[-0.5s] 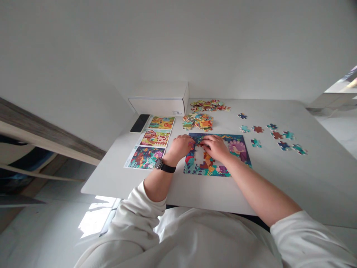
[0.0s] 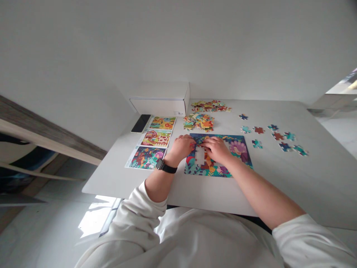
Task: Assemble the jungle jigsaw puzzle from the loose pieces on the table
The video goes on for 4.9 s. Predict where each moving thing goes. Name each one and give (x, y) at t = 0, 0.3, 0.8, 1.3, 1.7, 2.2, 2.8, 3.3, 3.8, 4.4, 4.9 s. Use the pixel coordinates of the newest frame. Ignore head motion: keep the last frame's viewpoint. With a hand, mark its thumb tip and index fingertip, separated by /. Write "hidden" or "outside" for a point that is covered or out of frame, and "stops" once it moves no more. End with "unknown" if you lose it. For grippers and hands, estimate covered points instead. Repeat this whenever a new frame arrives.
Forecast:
navy blue puzzle piece: (244, 117) (244, 117) (244, 117) (244, 117) (244, 117) (244, 117) (244, 117) (244, 117) (244, 117) (243, 115) (240, 110)
left hand: (191, 146)/(196, 144) (192, 146)/(200, 145) (193, 147)/(200, 147) (197, 144)/(201, 143) (200, 142)/(203, 141) (200, 141)/(202, 139) (201, 142)/(203, 140) (201, 142)/(203, 140) (199, 141)/(201, 139) (196, 139)/(200, 138) (201, 141)/(204, 137)
right hand: (206, 148)/(200, 147) (206, 147)/(202, 146) (206, 149)/(202, 148) (250, 115)/(246, 114) (285, 121)/(283, 120) unknown

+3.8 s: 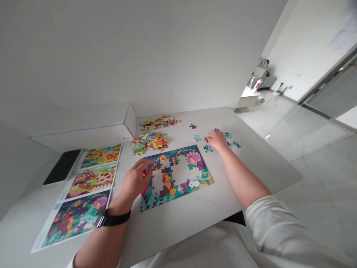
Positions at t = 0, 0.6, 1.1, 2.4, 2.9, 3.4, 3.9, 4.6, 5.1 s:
navy blue puzzle piece: (193, 127) (193, 126) (183, 126) (163, 166) (171, 151) (167, 164) stops
left hand: (152, 167)/(155, 163) (149, 166)/(154, 162) (154, 167)/(157, 161) (163, 167)/(156, 161) (151, 166)/(153, 160) (159, 172)/(161, 165) (163, 175)/(164, 167) stops
right hand: (208, 136)/(207, 134) (194, 130)/(196, 126) (184, 128)/(187, 123) (170, 168)/(167, 166) (177, 154)/(173, 151) (171, 165)/(167, 165) (170, 166)/(166, 165) (171, 166)/(166, 166) (172, 168)/(167, 168)

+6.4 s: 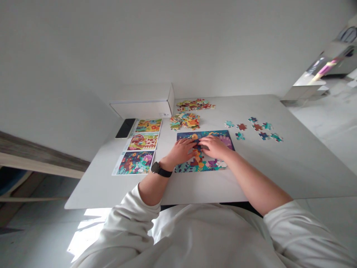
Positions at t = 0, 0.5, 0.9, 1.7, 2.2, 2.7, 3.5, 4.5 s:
teal puzzle piece: (276, 137) (276, 137) (276, 137) (276, 137) (276, 137) (276, 137) (275, 135) (244, 125)
left hand: (196, 153)/(198, 145) (195, 158)/(195, 143) (195, 161)/(194, 143) (195, 145)/(196, 143) stops
right hand: (202, 148)/(197, 146) (207, 148)/(202, 142) (214, 151)/(213, 143) (209, 143)/(206, 141) (254, 105)/(249, 100) (278, 125)/(275, 123) (276, 137)/(277, 135) (246, 128)/(246, 124)

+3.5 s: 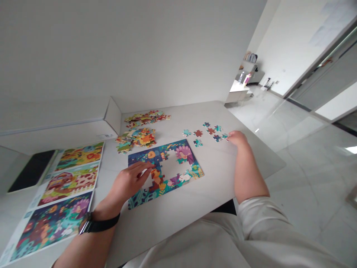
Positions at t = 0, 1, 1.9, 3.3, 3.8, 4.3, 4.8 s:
teal puzzle piece: (225, 136) (198, 134) (217, 135) (205, 142) stops
reddish-brown puzzle piece: (198, 133) (198, 133) (198, 133) (198, 133) (199, 132) (171, 137) (151, 168)
left hand: (151, 170)/(154, 168) (151, 170)/(155, 168) (149, 169)/(153, 167) (146, 168)/(150, 166) (143, 166)/(149, 165) (139, 164)/(143, 160) (145, 165)/(145, 166)
right hand: (227, 137)/(227, 136) (200, 136)/(201, 132) (216, 138)/(214, 136) (213, 130)/(212, 128) (202, 138)/(198, 133) (173, 138)/(174, 132) (155, 165)/(157, 155)

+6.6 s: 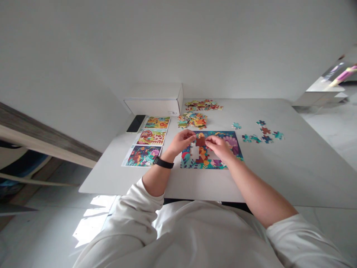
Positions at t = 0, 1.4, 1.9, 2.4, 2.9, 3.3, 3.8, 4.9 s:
reddish-brown puzzle piece: (201, 141) (199, 146) (199, 148) (197, 154) (198, 156) (195, 154) stops
left hand: (198, 136)/(195, 137) (198, 140)/(194, 142) (189, 132)/(189, 138) (189, 143)/(191, 141) (190, 144)/(192, 141) (191, 144)/(192, 141) (191, 149)/(190, 145) (190, 150)/(191, 144)
right hand: (204, 142)/(205, 143) (204, 149)/(198, 143) (204, 150)/(198, 144) (200, 155)/(197, 153) (203, 154)/(196, 154) (201, 151)/(193, 148) (200, 155)/(197, 155) (195, 162)/(193, 163)

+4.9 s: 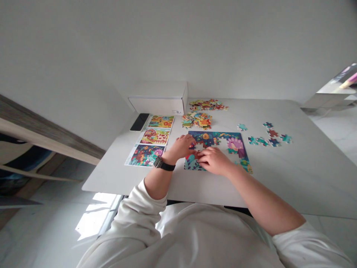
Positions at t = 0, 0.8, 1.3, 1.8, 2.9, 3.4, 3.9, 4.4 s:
left hand: (194, 151)/(195, 145) (195, 142)/(195, 140) (198, 148)/(196, 138) (197, 150)/(196, 139) (195, 138)/(197, 133) stops
right hand: (199, 164)/(197, 165) (246, 124)/(241, 123) (279, 125)/(279, 123) (311, 130)/(316, 129) (287, 129)/(284, 125) (278, 137)/(277, 135) (272, 134)/(275, 133) (269, 130)/(274, 130)

